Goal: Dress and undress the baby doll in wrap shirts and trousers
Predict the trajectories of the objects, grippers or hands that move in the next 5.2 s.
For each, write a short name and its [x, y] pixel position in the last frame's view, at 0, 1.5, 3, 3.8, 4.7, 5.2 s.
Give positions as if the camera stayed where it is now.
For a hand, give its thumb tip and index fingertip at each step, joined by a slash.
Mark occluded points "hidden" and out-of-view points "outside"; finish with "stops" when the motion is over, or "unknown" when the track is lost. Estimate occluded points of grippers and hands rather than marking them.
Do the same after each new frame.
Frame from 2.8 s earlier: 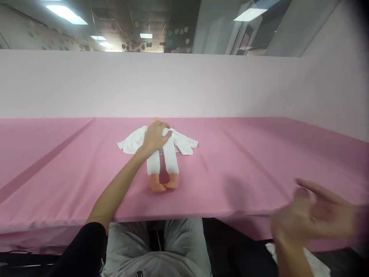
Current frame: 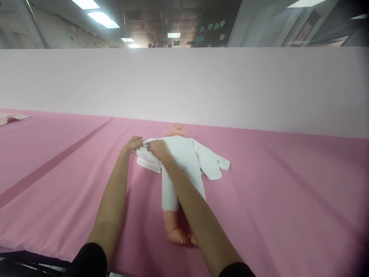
left hand: [143, 147]/[143, 138] [145, 151]/[147, 148] unknown
right hand: [150, 147]/[150, 147] [152, 149]/[149, 146] [200, 149]/[197, 146] [203, 151]/[202, 150] [208, 152]/[205, 151] [207, 156]/[206, 151]

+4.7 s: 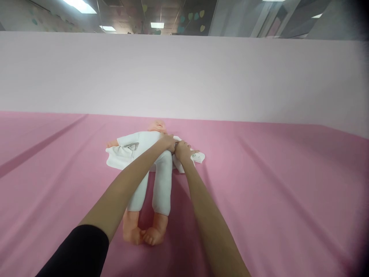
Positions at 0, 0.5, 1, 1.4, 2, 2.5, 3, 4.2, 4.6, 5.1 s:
baby doll with white cloth body: [152, 160] [153, 160] [151, 160] [151, 160] [152, 160] [151, 159] [149, 160] [115, 133] [96, 139] [98, 144]
white wrap shirt with green trim: [157, 156] [156, 158] [164, 159] [170, 159] [172, 161] [171, 161] [170, 160] [153, 157] stops
left hand: [173, 151]/[177, 144] [174, 150]/[175, 145] [170, 148]/[172, 141] [168, 144]/[171, 139] [180, 152]/[186, 147] [184, 147]/[187, 142] [157, 144]/[156, 137] [110, 120]/[110, 114] [92, 127]/[90, 125] unknown

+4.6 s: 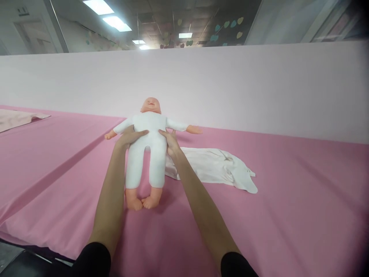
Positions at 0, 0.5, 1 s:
baby doll with white cloth body: [148, 141] [145, 146] [145, 150]
right hand: [159, 130]/[174, 126] [154, 139]/[158, 134] [153, 144]/[157, 139]

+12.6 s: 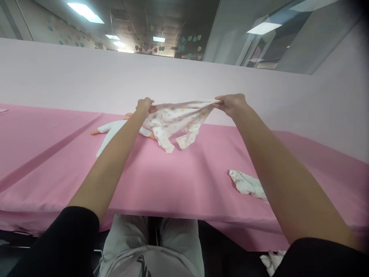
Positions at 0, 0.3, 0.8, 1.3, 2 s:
cream wrap shirt with pink print: [179, 119] [181, 128] [180, 155] [175, 161] [174, 161]
left hand: [151, 101]/[152, 100] [154, 101]/[156, 98] [151, 160]/[150, 165] [150, 146]/[150, 138] [147, 144]/[152, 139]
right hand: [216, 100]/[218, 97] [206, 110]/[209, 105] [221, 162]/[219, 160] [192, 160]/[194, 153] [199, 158]/[198, 159]

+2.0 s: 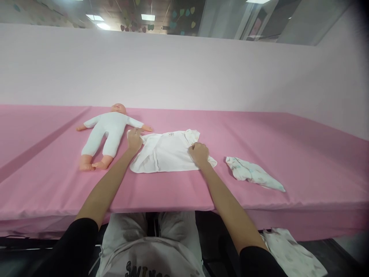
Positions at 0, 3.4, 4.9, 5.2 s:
left hand: [138, 137]/[143, 131] [153, 140]/[150, 137] [145, 135]/[146, 131] [146, 135]/[145, 134]
right hand: [194, 147]/[193, 149] [211, 129]/[209, 126] [198, 134]/[194, 134] [201, 141]/[196, 136]

